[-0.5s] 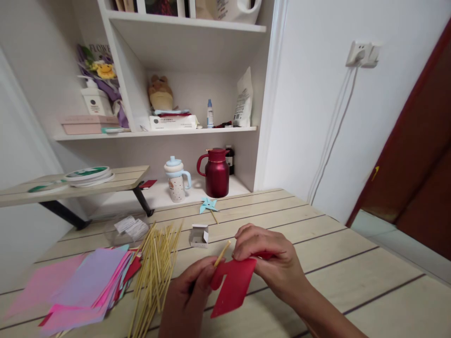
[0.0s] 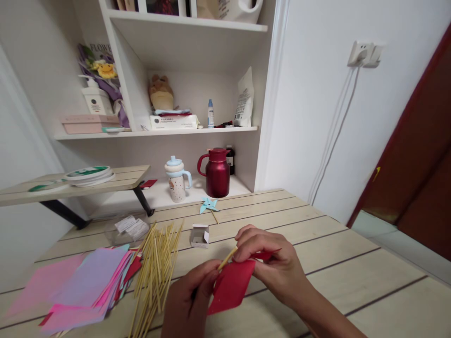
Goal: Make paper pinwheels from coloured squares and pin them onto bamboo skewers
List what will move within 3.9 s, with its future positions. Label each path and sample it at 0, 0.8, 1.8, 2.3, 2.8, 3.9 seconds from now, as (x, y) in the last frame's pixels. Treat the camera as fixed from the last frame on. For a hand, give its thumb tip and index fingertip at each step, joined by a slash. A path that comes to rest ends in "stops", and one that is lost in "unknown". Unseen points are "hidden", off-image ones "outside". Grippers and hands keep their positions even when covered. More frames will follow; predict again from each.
red paper pinwheel: (234, 282) (235, 278) (241, 286) (241, 286) (227, 279) (181, 239)
bamboo skewer: (227, 260) (227, 259) (231, 271) (225, 266) (219, 261) (201, 279)
left hand: (217, 271)/(225, 268) (215, 276)/(224, 268) (213, 293)/(217, 273) unknown
right hand: (238, 259)/(237, 265) (238, 257)/(237, 262) (239, 264)/(241, 265) (239, 267)/(240, 263) (239, 259)/(244, 230) (206, 309)/(203, 295)

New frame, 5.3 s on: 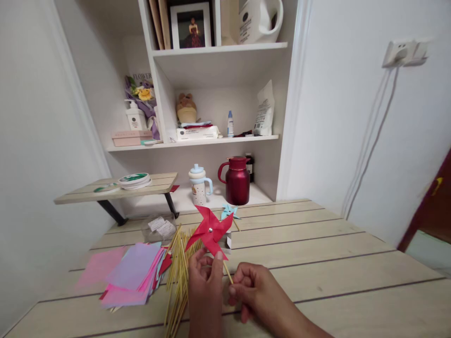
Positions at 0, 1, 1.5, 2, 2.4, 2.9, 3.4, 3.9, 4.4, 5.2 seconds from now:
red paper pinwheel: (211, 231) (260, 200) (252, 203) (247, 203) (245, 209) stops
bamboo skewer: (228, 271) (264, 223) (259, 220) (254, 218) (255, 219) (257, 222) stops
left hand: (217, 251)/(206, 251) (234, 267)/(237, 267) (245, 276)/(252, 284) (248, 279)/(256, 291) (248, 279)/(256, 292) (249, 281)/(256, 297) (250, 284)/(257, 298) stops
right hand: (230, 290)/(235, 292) (263, 236)/(269, 245) (264, 230)/(267, 228) (260, 223)/(263, 221) (262, 224)/(265, 221) (265, 230)/(267, 227) (264, 232)/(266, 235) (272, 227)/(269, 227) (244, 241)/(246, 234) (269, 231)/(270, 234)

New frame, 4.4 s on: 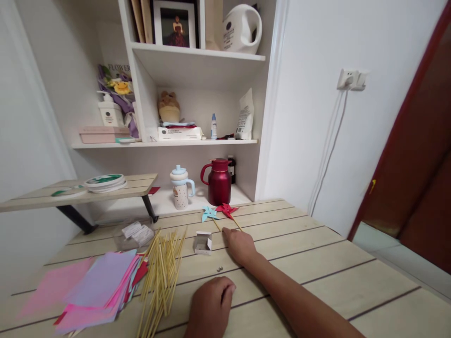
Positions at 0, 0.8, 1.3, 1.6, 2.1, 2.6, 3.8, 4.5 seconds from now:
lilac paper square: (102, 278) (102, 278) (102, 278) (102, 278) (102, 278) (102, 278) (106, 277) (174, 233)
left hand: (228, 287)/(234, 297) (228, 286)/(234, 298) (228, 285)/(235, 298) (229, 288)/(238, 295) (201, 297)/(212, 282) (111, 295)/(114, 275) (104, 294)/(112, 289) (166, 257)/(173, 248)
right hand: (224, 242)/(226, 235) (247, 231)/(248, 234) (244, 231)/(242, 232) (249, 226)/(250, 222) (251, 236)/(249, 231) (252, 238)/(249, 234) (251, 239)/(248, 236) (237, 232)/(217, 244)

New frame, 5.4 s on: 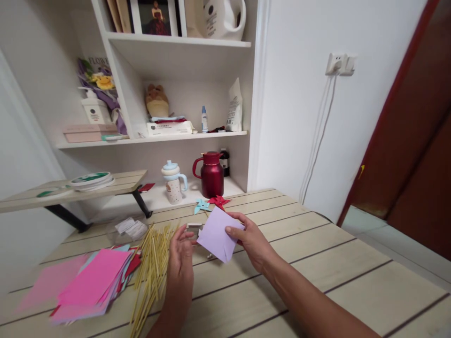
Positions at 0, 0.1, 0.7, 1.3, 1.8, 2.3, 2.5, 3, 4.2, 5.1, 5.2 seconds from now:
lilac paper square: (220, 234) (218, 237) (208, 244) (202, 238) (197, 241) (186, 239) (189, 241) (193, 243) (202, 239) (207, 241) (211, 242)
left hand: (186, 240)/(185, 227) (187, 239)/(191, 229) (208, 245)/(209, 244) (199, 239)/(205, 235) (198, 241)/(198, 236) (188, 237)/(189, 229) (190, 238)/(190, 228) (195, 240)/(199, 231) (206, 243)/(212, 238) (212, 250)/(212, 256) (216, 252)/(214, 261)
right hand: (225, 229)/(226, 215) (224, 231)/(225, 217) (220, 238)/(218, 219) (218, 235)/(219, 235) (220, 230)/(218, 222) (207, 267)/(198, 251) (210, 259)/(205, 252) (206, 253)/(208, 260) (213, 242)/(218, 251) (231, 220)/(231, 206) (229, 225)/(227, 209)

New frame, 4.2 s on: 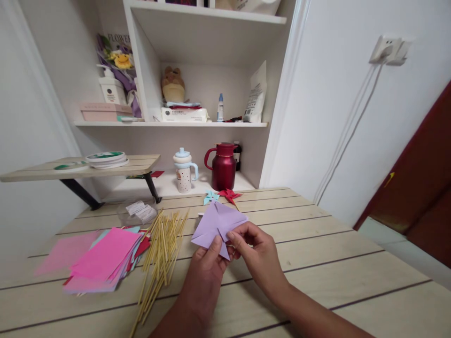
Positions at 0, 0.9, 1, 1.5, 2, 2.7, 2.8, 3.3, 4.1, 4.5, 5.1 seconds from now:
lilac paper square: (219, 228) (222, 231) (226, 233) (233, 242) (238, 218) (227, 232) (226, 232) (207, 228) (207, 230) (206, 230) (213, 230)
left hand: (221, 233)/(226, 229) (226, 241)/(223, 247) (229, 244)/(226, 253) (236, 252)/(232, 255) (218, 231)/(216, 228) (225, 239)/(226, 231) (224, 238)/(226, 234) (210, 230)/(211, 232) (205, 230)/(210, 231) (205, 229)/(207, 228) (216, 236)/(219, 238)
right hand: (229, 233)/(232, 244) (250, 213)/(248, 198) (248, 217)/(243, 201) (236, 244)/(238, 242) (242, 219)/(238, 215) (229, 233)/(226, 228) (229, 234)/(226, 228) (239, 222)/(233, 222) (223, 252)/(215, 243) (226, 247)/(213, 240) (224, 240)/(228, 249)

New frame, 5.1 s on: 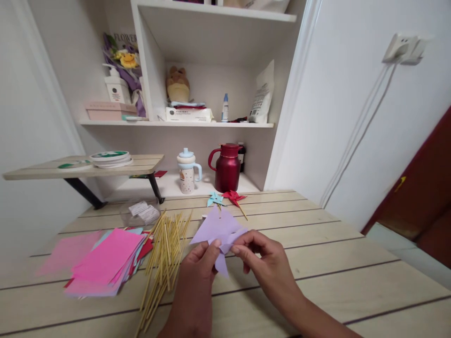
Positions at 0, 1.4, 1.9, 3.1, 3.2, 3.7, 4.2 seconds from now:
lilac paper square: (219, 234) (222, 237) (218, 237) (235, 244) (234, 244) (233, 246) (240, 241)
left hand: (223, 241)/(226, 243) (226, 243)/(228, 244) (221, 242)/(224, 245) (236, 248)/(234, 253) (236, 249)/(233, 255) (232, 250)/(229, 257) (227, 241)/(221, 237)
right hand: (232, 245)/(236, 255) (234, 247)/(245, 259) (233, 247)/(237, 247) (236, 245)/(235, 247) (236, 245)/(236, 248) (236, 243)/(233, 252) (238, 239)/(234, 238)

